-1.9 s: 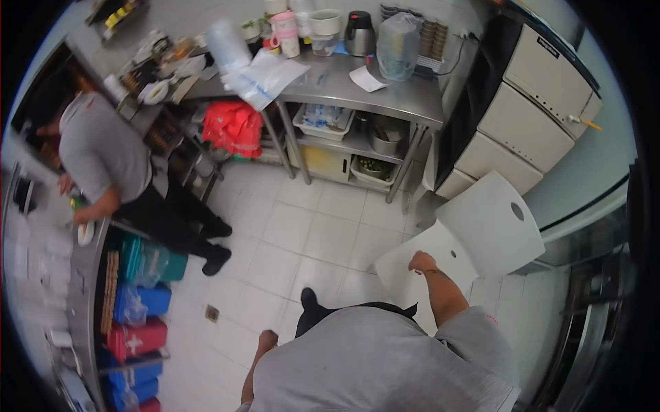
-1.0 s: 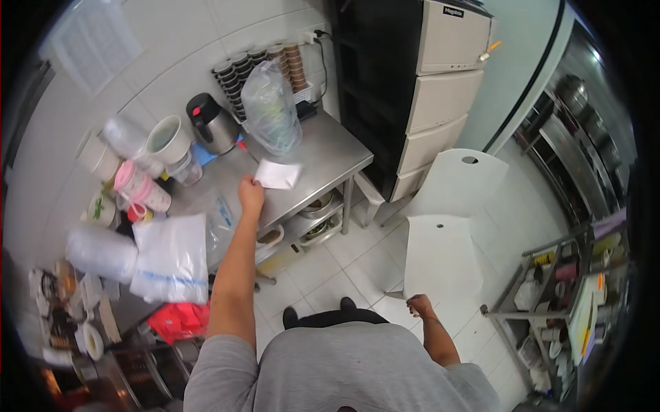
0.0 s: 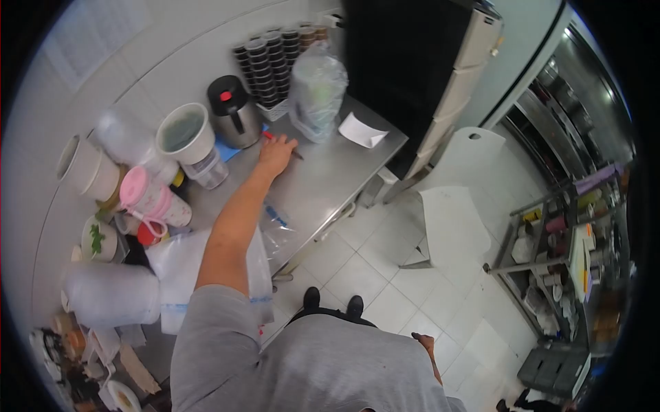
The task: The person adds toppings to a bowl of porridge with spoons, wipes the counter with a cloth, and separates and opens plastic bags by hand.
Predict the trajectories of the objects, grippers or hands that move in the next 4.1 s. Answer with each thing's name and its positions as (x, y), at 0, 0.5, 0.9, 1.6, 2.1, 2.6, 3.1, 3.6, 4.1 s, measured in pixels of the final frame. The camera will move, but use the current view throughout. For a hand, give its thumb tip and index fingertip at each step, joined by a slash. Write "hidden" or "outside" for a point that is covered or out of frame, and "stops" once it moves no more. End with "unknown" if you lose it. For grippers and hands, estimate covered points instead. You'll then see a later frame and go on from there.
red-handled knife: (276, 141) (235, 181) stops
peeled boiled egg: hidden hidden (308, 261) (130, 403) (118, 402) (114, 398) stops
metal spoon: hidden hidden hidden hidden hidden hidden (96, 377) (95, 380) (104, 405)
left hand: (284, 151)/(292, 145) (268, 172)/(266, 168) (317, 270)/(306, 245) (132, 398)/(122, 399) (116, 401)/(112, 398) (94, 374)/(94, 376) (94, 381)/(96, 383) (97, 389)/(98, 389) outside
right hand: (413, 334)/(415, 337) (408, 283)/(409, 286) (307, 233)/(290, 243) (235, 331)/(240, 333) (136, 394)/(138, 392) (124, 395)/(124, 389) (120, 396)/(122, 388) (135, 382)/(123, 371) (135, 382)/(123, 371)

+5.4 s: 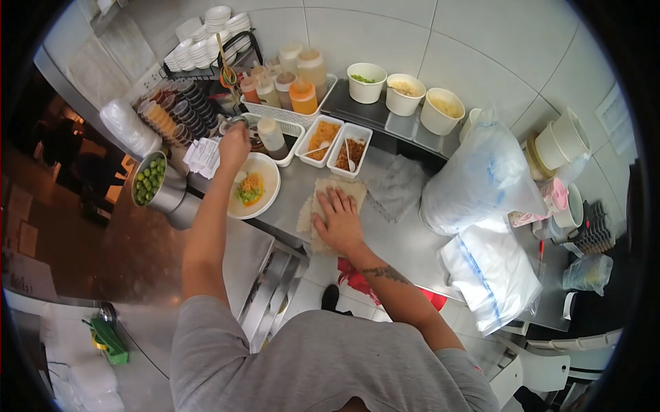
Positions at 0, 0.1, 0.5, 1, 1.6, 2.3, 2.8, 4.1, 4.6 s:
peeled boiled egg: (240, 176) (240, 176) (240, 176) (240, 176) (240, 176) (246, 174) (254, 181) hidden hidden
metal spoon: (251, 128) (252, 128) (240, 134) (234, 135) (209, 188) (227, 183) (244, 128) hidden hidden
white plastic spoon: (318, 148) (318, 148) (318, 148) (318, 148) (318, 148) (318, 148) (318, 148) (318, 148) (323, 134)
left hand: (247, 130)/(242, 131) (251, 132)/(246, 133) (228, 133)/(225, 139) (216, 143)/(217, 145) (194, 195)/(192, 196) (212, 180)/(213, 187) (241, 130)/(238, 131) (295, 141)/(281, 135) (321, 135)/(321, 132)
right hand: (318, 217)/(323, 193) (318, 216)/(323, 193) (318, 217)/(323, 194) (319, 216)/(323, 194) (269, 197)/(275, 191) (265, 201)/(265, 197) (275, 206)/(277, 198) (319, 220)/(325, 196) (320, 221)/(325, 198)

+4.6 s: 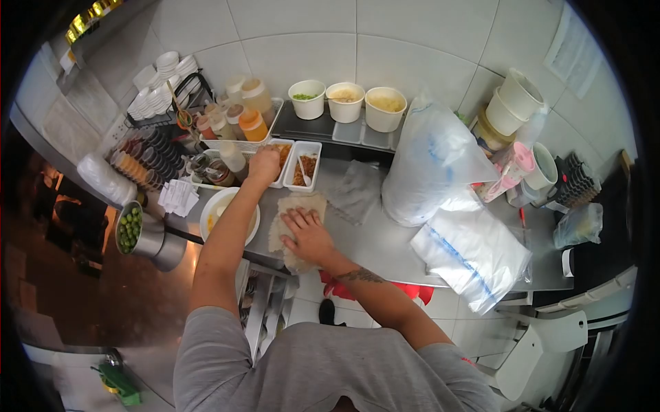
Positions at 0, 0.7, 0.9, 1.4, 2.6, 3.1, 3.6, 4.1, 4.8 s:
peeled boiled egg: hidden (220, 213) (220, 213) hidden (340, 239) (521, 249) (545, 229) (559, 238) hidden
white bowl of porridge: (227, 216) (227, 216) (227, 216) (227, 216) (341, 252) (511, 257) (546, 236) stops
white plastic spoon: (276, 157) (209, 187) (191, 210) (251, 165) (276, 163) stops
left hand: (274, 157)/(274, 154) (201, 188)/(203, 189) (189, 224)/(187, 224) (246, 177)/(245, 172) (304, 264)/(308, 249) (490, 256)/(490, 247) (537, 237)/(532, 231) (409, 235)/(398, 233) (362, 202)/(362, 189)
right hand: (286, 237)/(286, 215) (284, 238)/(285, 215) (285, 238)/(285, 216) (287, 236)/(286, 215) (370, 259)/(369, 239) (513, 304)/(512, 292) (510, 336)/(506, 339) (493, 282)/(494, 280) (414, 238)/(420, 227)

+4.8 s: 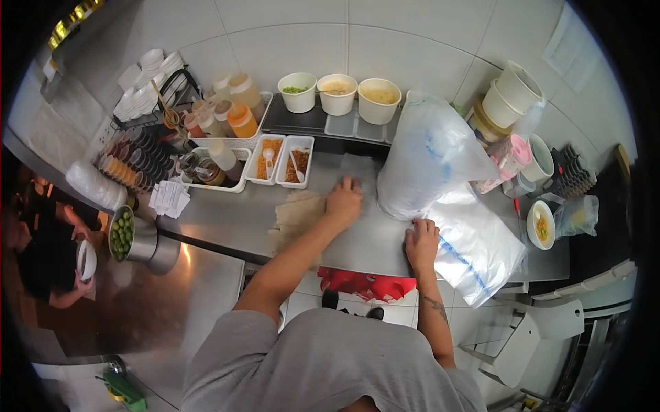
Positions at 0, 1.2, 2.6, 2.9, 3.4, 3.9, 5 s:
beige cloth: (296, 218) (296, 218) (221, 201) (219, 202) (218, 222) (210, 273) (245, 229)
clear plastic bag: hidden (407, 272) (353, 258) (353, 260) (368, 262) stops
left hand: (357, 197)/(356, 183) (396, 234)/(398, 234) (210, 202)/(209, 206) (236, 209)/(223, 211) (200, 230)/(201, 226) (178, 237)/(177, 240) (235, 229)/(235, 222)
right hand: (411, 232)/(416, 221) (421, 239)/(437, 209) (392, 232)/(395, 230) (392, 232)/(395, 231) (411, 228)/(412, 227) (405, 227)/(408, 226) (404, 227)/(407, 228)

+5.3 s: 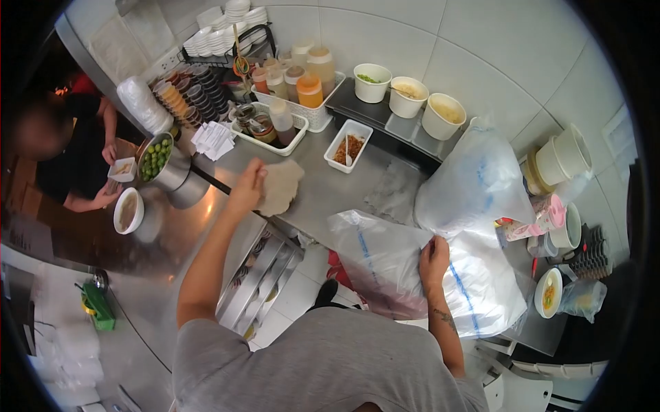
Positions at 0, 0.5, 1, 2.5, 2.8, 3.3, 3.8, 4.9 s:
beige cloth: (276, 186) (266, 165) (241, 167) (271, 183) stops
clear plastic bag: (379, 262) (378, 259) (378, 259) (383, 270) (421, 276) (420, 267) (423, 268) (396, 288)
left hand: (265, 172)/(262, 171) (255, 139)/(249, 135) (229, 134)/(228, 134) (378, 239)/(376, 236) (411, 245)/(413, 232) (444, 231)/(444, 225) (435, 234)/(431, 225) (390, 187)/(385, 168)
right hand: (429, 243)/(432, 244) (429, 244)/(431, 243) (429, 245)/(432, 243) (426, 263)/(435, 251) (457, 272)/(467, 252) (445, 264)/(447, 246) (462, 252)/(464, 238) (420, 264)/(424, 248)

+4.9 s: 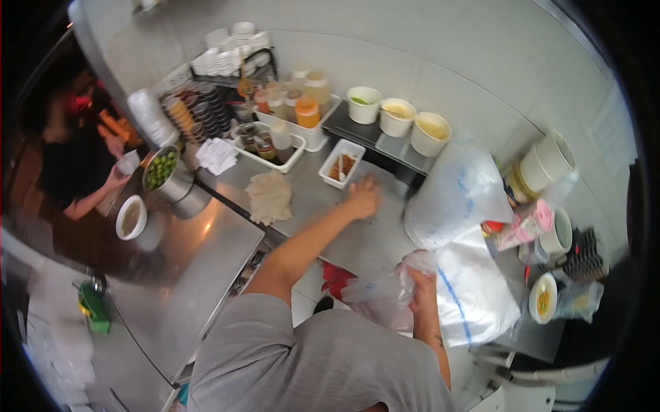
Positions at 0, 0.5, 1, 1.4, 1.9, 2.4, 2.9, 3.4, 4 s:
beige cloth: (269, 197) (269, 197) (269, 197) (269, 197) (269, 197) (269, 197) (269, 197) (270, 193) (298, 214)
clear plastic bag: (386, 294) (377, 278) (457, 248) (459, 211) (441, 277) (442, 281) (432, 291) (446, 290) (446, 309)
large filled plastic bag: (457, 194) (457, 194) (457, 194) (457, 194) (447, 205) (450, 211) (456, 221) (463, 217) (463, 217)
left hand: (381, 201)/(377, 184) (383, 215)/(383, 219) (431, 187)/(427, 189) (469, 153)/(464, 157) (412, 207)/(410, 204) (413, 205)/(415, 210) (400, 218)/(398, 208) (279, 197)/(272, 193) (441, 296)/(441, 283)
right hand: (408, 269)/(412, 255) (408, 256)/(403, 237) (511, 216)/(503, 204) (492, 206)/(487, 199) (459, 229)/(454, 222) (461, 229)/(459, 220) (459, 242)/(460, 234) (482, 247)/(478, 241) (493, 298)/(471, 270)

